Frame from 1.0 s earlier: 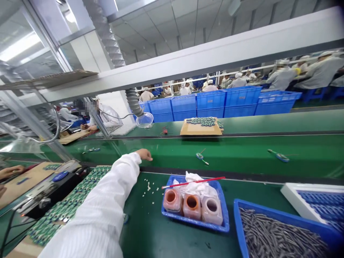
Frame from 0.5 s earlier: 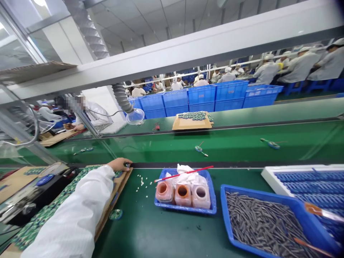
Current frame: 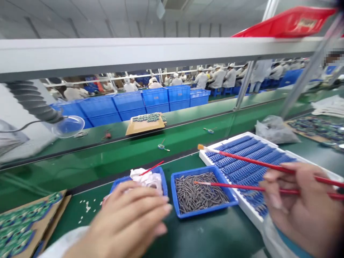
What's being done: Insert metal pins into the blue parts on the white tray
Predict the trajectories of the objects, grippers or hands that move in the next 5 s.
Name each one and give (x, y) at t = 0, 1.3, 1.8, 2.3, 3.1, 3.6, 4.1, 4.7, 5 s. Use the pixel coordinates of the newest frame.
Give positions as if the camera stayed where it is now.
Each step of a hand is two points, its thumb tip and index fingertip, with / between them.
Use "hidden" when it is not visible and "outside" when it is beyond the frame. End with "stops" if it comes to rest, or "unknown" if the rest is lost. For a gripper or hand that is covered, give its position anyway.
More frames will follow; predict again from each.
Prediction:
long red brush with wide bristles: (271, 166) (182, 193) (131, 191) (134, 190) (135, 208) (146, 201) (145, 205) (152, 179) (149, 185)
red brush with fine tip: (266, 189) (176, 187) (133, 187) (131, 187) (132, 204) (140, 193) (141, 199) (142, 177) (140, 181)
right hand: (294, 170)/(288, 175) (152, 176)/(145, 180) (117, 189)/(115, 194) (116, 182)/(109, 190) (119, 191)/(113, 201) (123, 183)/(115, 191) (127, 186)/(117, 194) (130, 168)/(123, 172) (130, 173)/(121, 177)

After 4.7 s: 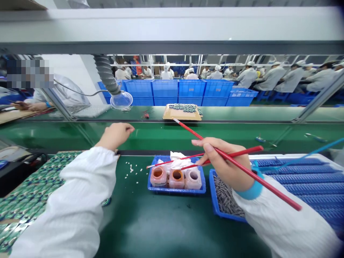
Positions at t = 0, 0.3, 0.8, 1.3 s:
long red brush with wide bristles: (236, 163) (230, 168) (232, 166) (239, 177)
red brush with fine tip: (220, 158) (218, 161) (236, 170) (230, 175)
small green circuit board with wire: (90, 134) (90, 134) (125, 126) (147, 86)
left hand: (132, 130)/(130, 130) (129, 135)/(126, 132) (143, 134)/(140, 130) (143, 103)/(141, 102)
right hand: (206, 146)/(196, 147) (205, 149)/(194, 150) (219, 154)/(206, 155) (219, 159)/(207, 157)

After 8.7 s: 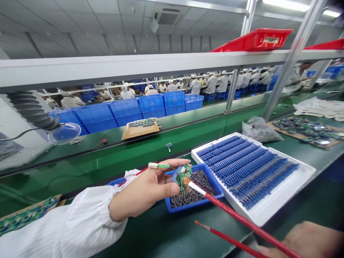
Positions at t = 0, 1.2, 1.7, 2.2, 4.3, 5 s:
long red brush with wide bristles: hidden hidden hidden (268, 171) hidden (194, 171)
red brush with fine tip: hidden hidden hidden (275, 185) hidden (192, 181)
small green circuit board with wire: (183, 177) (173, 153) (149, 138) (214, 132) stops
left hand: (183, 187)/(189, 163) (173, 157)/(174, 145) (158, 137)/(158, 137) (200, 192)/(208, 170) unknown

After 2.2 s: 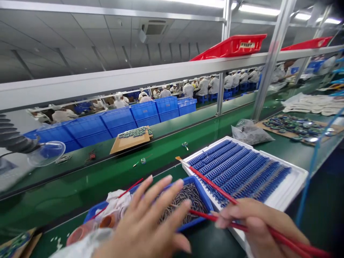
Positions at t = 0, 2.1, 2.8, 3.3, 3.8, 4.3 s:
long red brush with wide bristles: (242, 207) hidden (181, 189) (182, 192) (188, 194) (188, 191)
red brush with fine tip: (250, 230) hidden (179, 202) (179, 203) (185, 207) (188, 205)
right hand: (247, 216)/(230, 221) (188, 193)/(186, 194) (192, 193)/(188, 187) (191, 187)/(190, 189) (194, 192)/(188, 189) (190, 198)/(187, 199)

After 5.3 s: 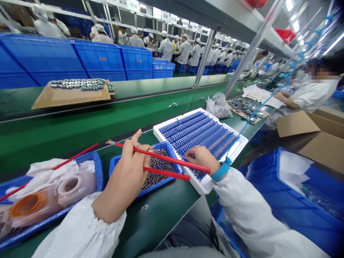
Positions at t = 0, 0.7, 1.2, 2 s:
long red brush with wide bristles: (159, 156) (167, 160) (173, 166) (169, 161)
red brush with fine tip: (159, 171) (162, 174) (167, 179) (164, 177)
small bunch of metal pins: (189, 156) (188, 154) (185, 149) (190, 154)
left hand: (149, 153)/(152, 152) (152, 157)/(156, 157) (156, 160)/(160, 163) (155, 158)/(157, 162)
right hand: (189, 157)/(186, 160) (186, 157)/(185, 155) (186, 150)/(183, 150) (190, 156)/(188, 157)

